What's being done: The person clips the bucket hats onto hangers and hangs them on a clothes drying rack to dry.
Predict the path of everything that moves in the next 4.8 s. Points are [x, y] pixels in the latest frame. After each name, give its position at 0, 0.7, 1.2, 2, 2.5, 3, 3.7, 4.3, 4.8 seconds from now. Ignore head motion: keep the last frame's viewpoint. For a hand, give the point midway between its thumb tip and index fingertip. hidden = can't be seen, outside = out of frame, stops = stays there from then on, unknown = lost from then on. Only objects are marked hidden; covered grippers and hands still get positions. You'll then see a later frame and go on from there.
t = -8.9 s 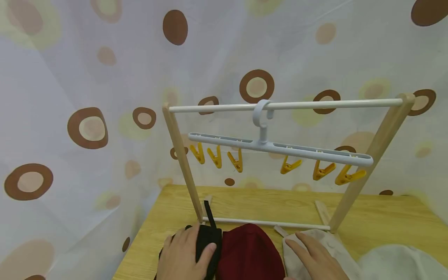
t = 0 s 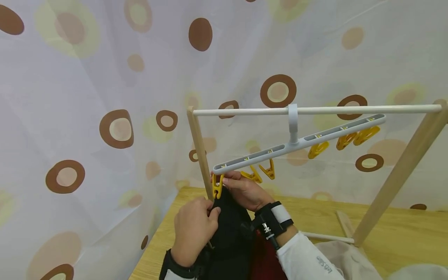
black baseball cap: [228, 237] [223, 239] [220, 242] [222, 242] [219, 240] [206, 238] [199, 239] [215, 244] [226, 244]
pale blue hanger with yellow clips: [294, 145] [294, 146] [296, 147] [290, 148] [275, 147] [259, 148] [247, 145] [246, 138] [245, 135]
left hand: [223, 211] [220, 207] [220, 201] [218, 197] [212, 202] [197, 204] [193, 206] [207, 212] [214, 211]
right hand: [222, 176] [220, 175] [220, 174] [218, 178] [236, 192] [250, 200] [264, 204] [280, 210] [294, 213]

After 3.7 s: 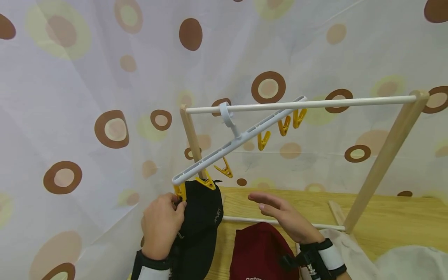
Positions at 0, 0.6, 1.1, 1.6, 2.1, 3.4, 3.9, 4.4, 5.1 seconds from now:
black baseball cap: [196, 232] [211, 235] [222, 235] [227, 233] [223, 229] stops
dark red baseball cap: [262, 254] [262, 254] [262, 254] [262, 254] [262, 254] [262, 254] [278, 248] [280, 249] [302, 248]
pale blue hanger with yellow clips: [239, 141] [238, 134] [237, 131] stops
left hand: [189, 201] [203, 206] [210, 206] [215, 203] [239, 215] [268, 237] [268, 246] [270, 250] [280, 249]
right hand: [258, 197] [272, 201] [285, 204] [294, 211] [300, 215] [300, 219] [300, 220] [299, 221] [310, 219]

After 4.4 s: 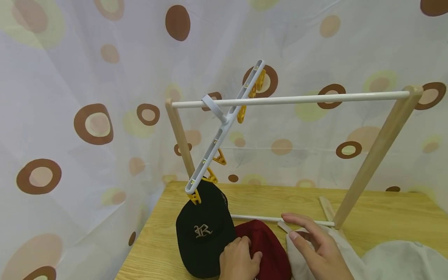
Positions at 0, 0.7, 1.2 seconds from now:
dark red baseball cap: [267, 252] [287, 252] [297, 243]
left hand: [260, 247] [270, 247] [278, 225]
right hand: [288, 219] [300, 217] [323, 214]

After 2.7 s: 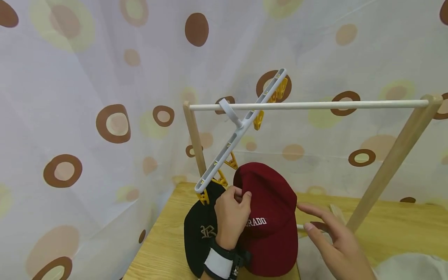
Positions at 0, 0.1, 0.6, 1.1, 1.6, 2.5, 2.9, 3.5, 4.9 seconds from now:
dark red baseball cap: [267, 217] [266, 217] [262, 218] [261, 219] [259, 220] [257, 217] [256, 211] [256, 208] [256, 207]
left hand: [252, 193] [251, 192] [248, 193] [248, 193] [246, 193] [244, 185] [243, 182] [243, 179] [240, 179]
right hand: [303, 211] [297, 207] [269, 185] [244, 173] [236, 163] [228, 163] stops

